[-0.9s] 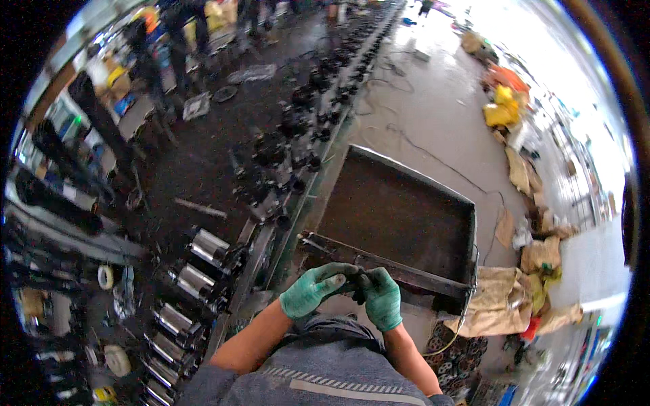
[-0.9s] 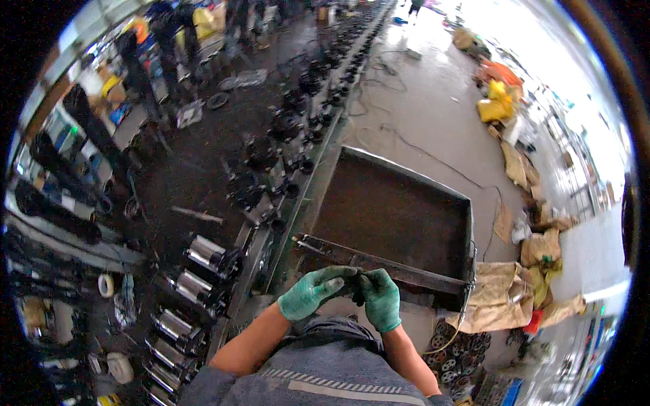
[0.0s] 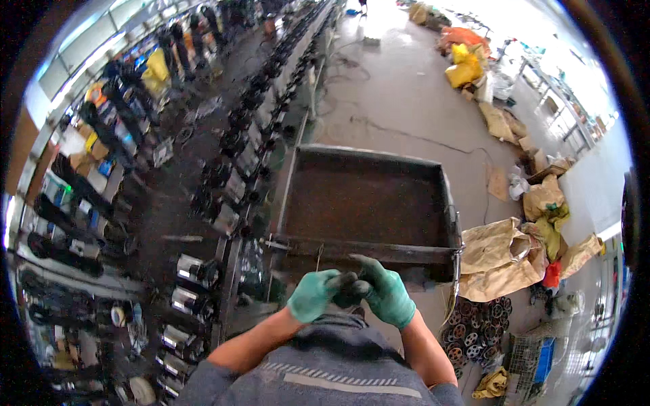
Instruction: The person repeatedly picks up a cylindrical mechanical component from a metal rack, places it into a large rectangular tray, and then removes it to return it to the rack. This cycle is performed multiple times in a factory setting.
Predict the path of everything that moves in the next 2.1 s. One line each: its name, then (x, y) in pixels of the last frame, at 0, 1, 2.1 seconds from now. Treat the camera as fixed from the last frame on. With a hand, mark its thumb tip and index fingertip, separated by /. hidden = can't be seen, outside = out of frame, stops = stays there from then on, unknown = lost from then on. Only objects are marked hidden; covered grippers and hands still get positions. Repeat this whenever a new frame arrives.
left hand: (340, 288)/(347, 274) (297, 246)/(312, 226) (316, 229)/(333, 230)
right hand: (361, 277)/(357, 267) (327, 275)/(309, 257) (332, 268)/(322, 249)

